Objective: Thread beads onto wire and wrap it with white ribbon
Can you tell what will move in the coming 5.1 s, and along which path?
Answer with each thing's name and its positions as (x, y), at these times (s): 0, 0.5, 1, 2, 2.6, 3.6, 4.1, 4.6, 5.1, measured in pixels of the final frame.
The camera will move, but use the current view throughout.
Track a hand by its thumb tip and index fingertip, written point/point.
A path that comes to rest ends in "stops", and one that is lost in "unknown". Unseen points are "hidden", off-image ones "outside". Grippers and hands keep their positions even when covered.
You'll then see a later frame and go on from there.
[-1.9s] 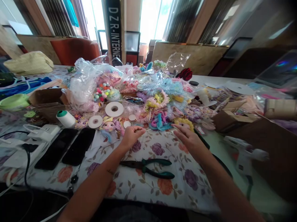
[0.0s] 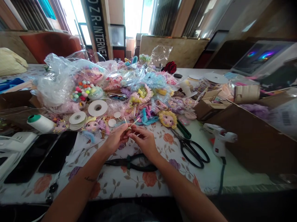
thin cream ribbon strip: (131, 125) (130, 125) (126, 121) (131, 121) (133, 132) (132, 133) (132, 136) (138, 126) (148, 125)
left hand: (129, 124)/(134, 127) (128, 123)/(129, 128) (75, 111)/(77, 114) (95, 113)/(96, 117) (132, 131)/(133, 138) (133, 134)/(130, 143) (134, 137)/(132, 144) (123, 128)/(125, 134) (119, 128)/(120, 133)
right hand: (129, 134)/(129, 132) (134, 132)/(132, 133) (171, 117)/(173, 116) (170, 118)/(170, 118) (137, 129)/(135, 131) (134, 133)/(133, 133) (134, 136)/(132, 137) (177, 114)/(176, 119) (207, 118)/(207, 120)

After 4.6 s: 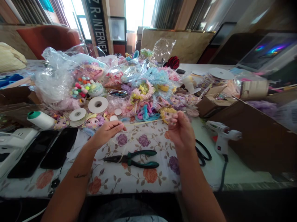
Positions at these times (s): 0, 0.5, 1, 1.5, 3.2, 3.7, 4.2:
thin cream ribbon strip: (139, 123) (150, 123) (126, 118) (115, 117) (118, 123) (133, 114) (148, 106)
left hand: (124, 125)/(126, 131) (119, 125)/(120, 130) (98, 113)/(98, 118) (99, 115)/(98, 120) (118, 123)/(118, 127) (117, 122)/(120, 127) (111, 120)/(112, 125)
right hand: (179, 111)/(178, 116) (211, 115)/(210, 117) (160, 117)/(162, 117) (146, 148)/(148, 140) (117, 125)/(115, 120) (154, 104)/(151, 108) (198, 91)/(192, 94)

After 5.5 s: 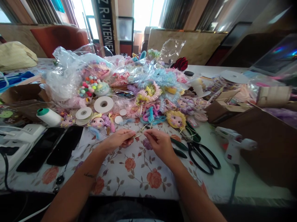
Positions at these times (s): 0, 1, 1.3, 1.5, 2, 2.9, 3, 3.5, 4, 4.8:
left hand: (137, 131)/(135, 141) (136, 134)/(138, 130) (135, 134)/(138, 132) (135, 133)/(137, 135) (137, 138)/(137, 141) (141, 136)/(140, 135) (141, 136)/(140, 133) (140, 136)/(139, 133) (138, 134)/(141, 133) (139, 135)/(142, 132)
right hand: (145, 133)/(143, 135) (150, 130)/(148, 131) (151, 130)/(149, 131) (150, 130)/(148, 132) (140, 140)/(135, 135) (142, 134)/(142, 136) stops

